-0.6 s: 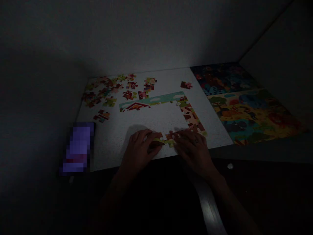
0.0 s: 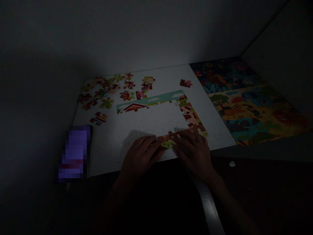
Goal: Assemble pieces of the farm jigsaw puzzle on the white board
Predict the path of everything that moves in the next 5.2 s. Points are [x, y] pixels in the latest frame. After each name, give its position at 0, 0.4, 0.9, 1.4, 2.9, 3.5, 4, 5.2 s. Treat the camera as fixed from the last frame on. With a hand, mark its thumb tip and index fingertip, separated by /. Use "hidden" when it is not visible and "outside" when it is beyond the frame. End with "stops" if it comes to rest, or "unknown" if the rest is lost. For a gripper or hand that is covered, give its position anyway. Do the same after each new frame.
pink, green and brown jigsaw piece: [141, 95] [141, 95] [141, 95] [141, 95] [141, 95] [141, 95] [135, 91] [134, 130]
left hand: [162, 151]/[161, 141] [163, 149]/[162, 142] [159, 147]/[161, 142] [150, 142]/[155, 133] [137, 97]/[134, 90] [137, 97]/[135, 91] [130, 90]/[131, 84] [128, 135]/[136, 127]
right hand: [176, 146]/[172, 137] [176, 146]/[172, 137] [175, 144]/[171, 138] [182, 86]/[179, 86] [185, 82]/[185, 81] [185, 82]/[185, 80] [185, 82]/[185, 81] [179, 103]/[175, 96]

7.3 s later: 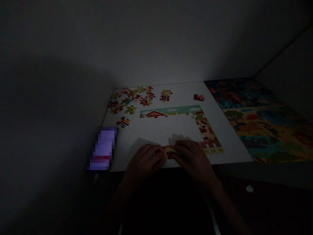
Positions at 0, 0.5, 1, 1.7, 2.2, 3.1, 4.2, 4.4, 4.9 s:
pink, green and brown jigsaw piece: [163, 153] [163, 154] [157, 150] [153, 148] [149, 148] [155, 160] [161, 152] stops
left hand: [163, 159]/[166, 155] [163, 159]/[165, 155] [159, 154]/[160, 143] [154, 145]/[157, 140] [147, 141]/[143, 146] [157, 169]/[156, 155] [166, 157]/[162, 147] stops

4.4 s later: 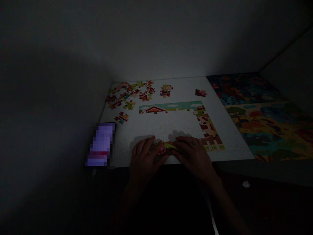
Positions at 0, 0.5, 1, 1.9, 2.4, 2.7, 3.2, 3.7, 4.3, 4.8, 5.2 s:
left hand: [166, 154]/[162, 144] [165, 155]/[162, 143] [165, 155]/[162, 143] [164, 154]/[162, 142] [160, 154]/[164, 147] [160, 154]/[163, 148] [159, 153]/[159, 140] [154, 151]/[155, 142] [146, 133]/[150, 128] [157, 111]/[155, 103] [156, 111]/[155, 103]
right hand: [173, 151]/[172, 144] [174, 151]/[172, 144] [173, 151]/[172, 144] [174, 151]/[172, 144] [174, 151]/[172, 144] [174, 151]/[172, 144] [181, 145]/[178, 138] [200, 91]/[201, 90] [199, 95]/[200, 94] [198, 96]/[201, 95] [199, 96]/[205, 92]

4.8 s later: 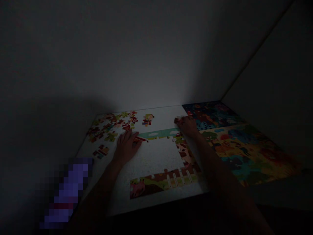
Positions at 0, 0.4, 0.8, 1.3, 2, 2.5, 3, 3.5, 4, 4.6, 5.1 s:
brown and pink jigsaw piece: [179, 121] [179, 121] [177, 121] [171, 125] [151, 145] [153, 152] [153, 151] [148, 154] [139, 161] [131, 171] [122, 180]
left hand: [140, 141]/[138, 133] [139, 141]/[138, 133] [138, 140]/[138, 133] [137, 140]/[138, 134] [150, 150]/[152, 139] [155, 155]/[156, 144] [156, 157]/[156, 143] [152, 157]/[151, 145] [143, 165]/[143, 154] [136, 175]/[136, 162] [129, 183]/[129, 168]
right hand: [178, 123]/[181, 122] [178, 124]/[183, 119] [180, 119]/[184, 118] [176, 122]/[180, 122] [158, 141]/[160, 139] [157, 148]/[159, 145] [157, 149]/[158, 144] [156, 149]/[155, 144] [156, 151]/[154, 147] [156, 163]/[151, 161] [144, 189]/[141, 180]

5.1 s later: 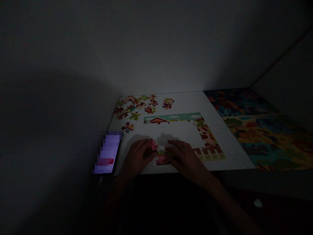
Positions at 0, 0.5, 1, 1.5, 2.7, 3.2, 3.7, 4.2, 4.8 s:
brown and pink jigsaw piece: [152, 147] [152, 146] [152, 150] [153, 153] [154, 157] stops
left hand: [154, 153]/[153, 142] [153, 151]/[153, 141] [154, 155]/[154, 144] [153, 159]/[155, 148] [153, 162]/[154, 151] [153, 163]/[155, 153] stops
right hand: [168, 158]/[165, 151] [165, 164]/[164, 156] stops

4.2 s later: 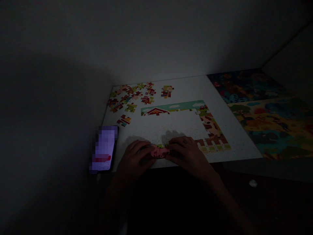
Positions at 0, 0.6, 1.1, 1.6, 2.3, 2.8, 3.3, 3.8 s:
left hand: [153, 158]/[155, 148] [153, 158]/[155, 148] [152, 158]/[155, 148] [151, 158]/[156, 149] [151, 158]/[156, 151] [152, 158]/[157, 153] stops

